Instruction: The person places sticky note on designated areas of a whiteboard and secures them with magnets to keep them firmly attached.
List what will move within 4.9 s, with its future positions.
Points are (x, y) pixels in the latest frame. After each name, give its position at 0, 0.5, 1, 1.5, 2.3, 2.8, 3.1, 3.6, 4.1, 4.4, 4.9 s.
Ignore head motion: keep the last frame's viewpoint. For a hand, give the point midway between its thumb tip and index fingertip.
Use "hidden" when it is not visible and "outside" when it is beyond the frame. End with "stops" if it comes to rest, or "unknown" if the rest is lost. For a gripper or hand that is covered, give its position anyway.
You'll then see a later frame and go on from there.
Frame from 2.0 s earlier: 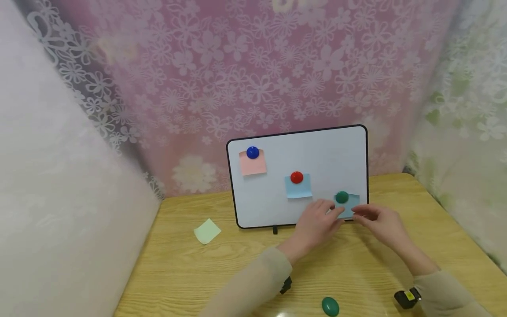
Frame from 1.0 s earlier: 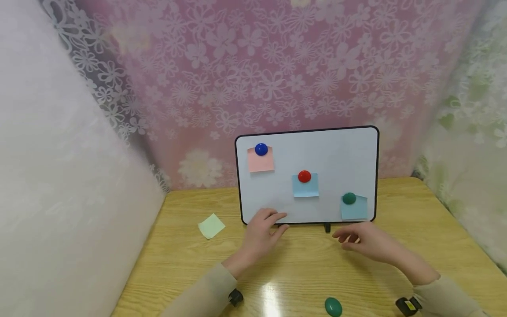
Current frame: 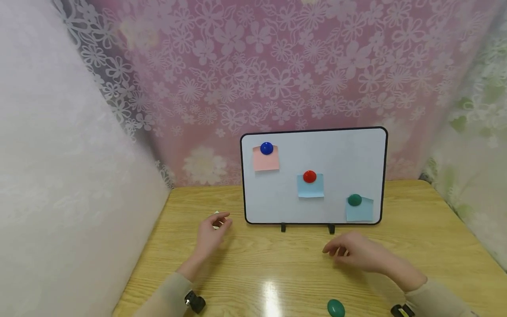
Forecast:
left hand: (236, 217) (215, 218) (206, 222) (211, 223) stops
right hand: (332, 257) (328, 265) (327, 280) (330, 299) (335, 308) (337, 308) (335, 308) (333, 307) (335, 308) (335, 307) (335, 303)

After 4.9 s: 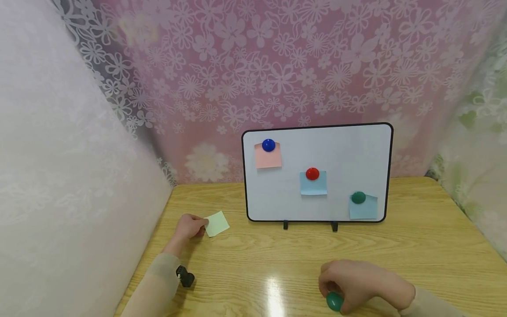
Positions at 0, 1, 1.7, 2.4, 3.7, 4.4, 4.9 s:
light green sticky note: (216, 224) (212, 222) (212, 220) (217, 219) (234, 215) (241, 214) (252, 216)
round green magnet: (335, 301) (327, 282) (321, 275) (319, 271) (319, 261) (318, 253) (316, 249)
left hand: (213, 222) (208, 219) (208, 217) (212, 215) (229, 210) (238, 209) (247, 210)
right hand: (338, 302) (329, 283) (323, 276) (321, 272) (321, 263) (320, 254) (318, 250)

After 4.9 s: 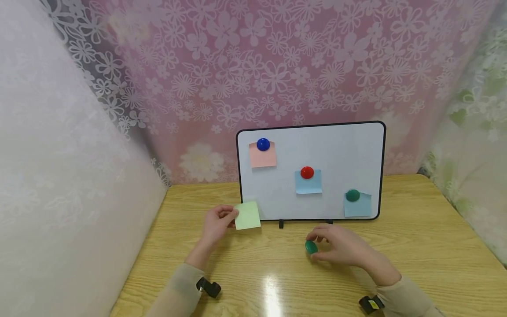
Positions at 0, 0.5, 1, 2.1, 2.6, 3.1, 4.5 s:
light green sticky note: (247, 216) (253, 215) (258, 215) (265, 213) (266, 210) stops
round green magnet: (311, 247) (307, 242) (300, 237) (283, 221) (276, 209) (271, 205) (267, 201)
left hand: (243, 210) (249, 210) (254, 209) (261, 205) (263, 203) stops
right hand: (313, 248) (310, 244) (303, 238) (286, 222) (280, 211) (275, 206) (270, 200)

